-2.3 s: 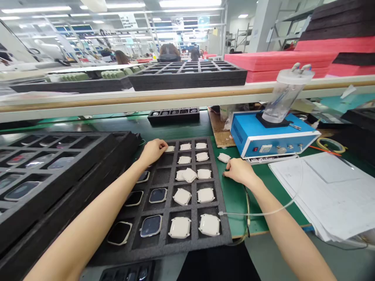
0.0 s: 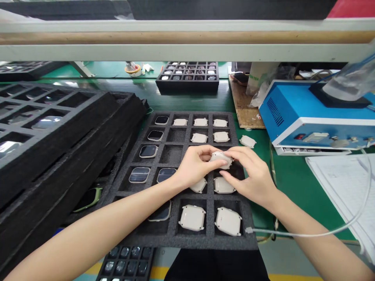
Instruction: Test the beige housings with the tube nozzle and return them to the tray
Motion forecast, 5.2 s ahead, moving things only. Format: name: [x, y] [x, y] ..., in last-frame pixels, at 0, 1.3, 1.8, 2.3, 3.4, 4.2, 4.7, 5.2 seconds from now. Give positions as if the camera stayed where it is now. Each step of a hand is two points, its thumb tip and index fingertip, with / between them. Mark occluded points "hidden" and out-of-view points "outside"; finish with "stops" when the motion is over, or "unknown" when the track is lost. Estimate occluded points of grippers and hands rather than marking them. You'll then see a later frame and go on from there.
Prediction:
clear tube with nozzle: [346, 226] outside outside outside [328, 187] [325, 181] [321, 176] [310, 185]
beige watch housing: [221, 160] [246, 157] stops
beige watch housing: [166, 175] [166, 175] [166, 175] [169, 178] [220, 152] [229, 164] [225, 188] [222, 162]
left hand: [228, 164]/[226, 156] [258, 157]/[254, 154] [208, 145]/[202, 148] [168, 184]/[175, 175] [218, 152]/[223, 142] [224, 177]/[233, 153] [226, 193]/[236, 174] [221, 173]/[227, 153]
right hand: [226, 169]/[223, 156] [323, 258]/outside unknown

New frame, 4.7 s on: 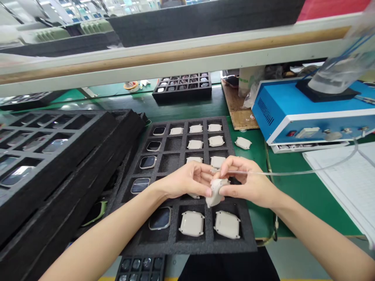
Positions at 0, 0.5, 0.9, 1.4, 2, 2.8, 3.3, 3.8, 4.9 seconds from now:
clear tube with nozzle: [305, 173] [297, 181] [280, 178] [276, 177] [305, 181] [310, 182] [311, 183] [310, 182] [308, 182]
beige watch housing: [216, 192] [215, 167] stops
left hand: [215, 197]/[229, 177] [215, 177]/[219, 157] [216, 179]/[220, 158] [216, 180]/[221, 159] stops
right hand: [221, 185]/[224, 174] [236, 168]/[239, 170] [234, 168]/[236, 169] stops

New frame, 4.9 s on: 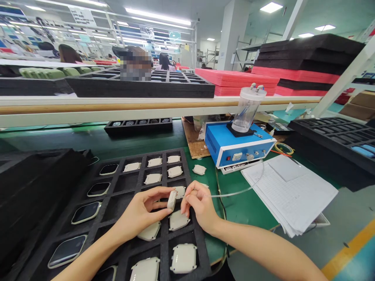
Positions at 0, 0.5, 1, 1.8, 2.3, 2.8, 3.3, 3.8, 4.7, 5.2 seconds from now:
clear tube with nozzle: [236, 194] [236, 194] [236, 194] [244, 197] [243, 196] [243, 196] [240, 198] [235, 198] [213, 200] [217, 200]
beige watch housing: [172, 200] [172, 200] [172, 200] [129, 182] stops
beige watch housing: [106, 276] [106, 276] [106, 276] [106, 276] [106, 276] outside [140, 225] [173, 203] stops
left hand: [172, 210]/[177, 193] [173, 209]/[177, 192] [173, 210]/[177, 192] [129, 175]/[128, 177] [111, 234]/[114, 232] outside [132, 252]/[149, 204] [174, 214]/[176, 195] [174, 218]/[176, 196] [174, 218]/[176, 196]
right hand: [187, 198]/[189, 196] [187, 198]/[189, 196] [186, 198]/[189, 196] [189, 196]/[192, 197] [188, 196]/[191, 196] [188, 198]/[191, 198] [188, 201]/[192, 201] [188, 202]/[190, 204] stops

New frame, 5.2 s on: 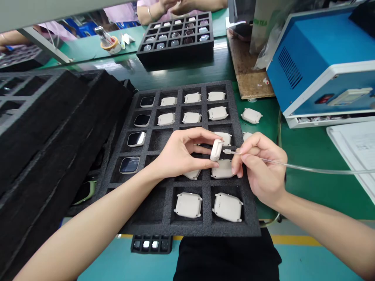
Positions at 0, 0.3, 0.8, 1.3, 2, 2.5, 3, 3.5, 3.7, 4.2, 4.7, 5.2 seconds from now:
clear tube with nozzle: [313, 169] [314, 169] [313, 169] [312, 169] [293, 159] [286, 155] stops

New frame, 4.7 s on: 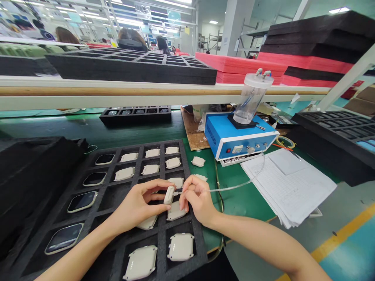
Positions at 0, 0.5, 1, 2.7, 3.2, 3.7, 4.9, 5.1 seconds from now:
clear tube with nozzle: [233, 187] [234, 188] [235, 189] [246, 183] [246, 183] [246, 183] [242, 165] [241, 170]
beige watch housing: [169, 195] [169, 195] [167, 196] [114, 202] stops
beige watch housing: hidden hidden hidden [60, 277] [60, 277] [77, 266] [165, 168] [168, 175]

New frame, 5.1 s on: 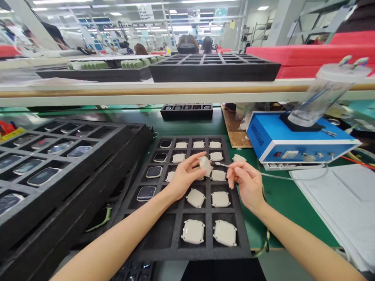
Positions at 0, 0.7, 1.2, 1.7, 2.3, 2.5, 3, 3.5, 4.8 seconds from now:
clear tube with nozzle: [290, 179] [290, 185] [289, 184] [292, 191] [287, 195] [285, 195] [284, 193] [282, 194] [273, 190]
beige watch housing: [205, 166] [192, 178] [196, 166] [205, 175] [212, 181] [212, 180] [214, 181] [204, 183] [202, 179]
left hand: [207, 170]/[207, 156] [200, 183]/[198, 175] [210, 165]/[204, 167] [206, 167]/[213, 160] [217, 184]/[219, 168] stops
right hand: [236, 167]/[231, 168] [238, 167]/[235, 169] [236, 168]/[233, 170] [233, 175]/[231, 175] stops

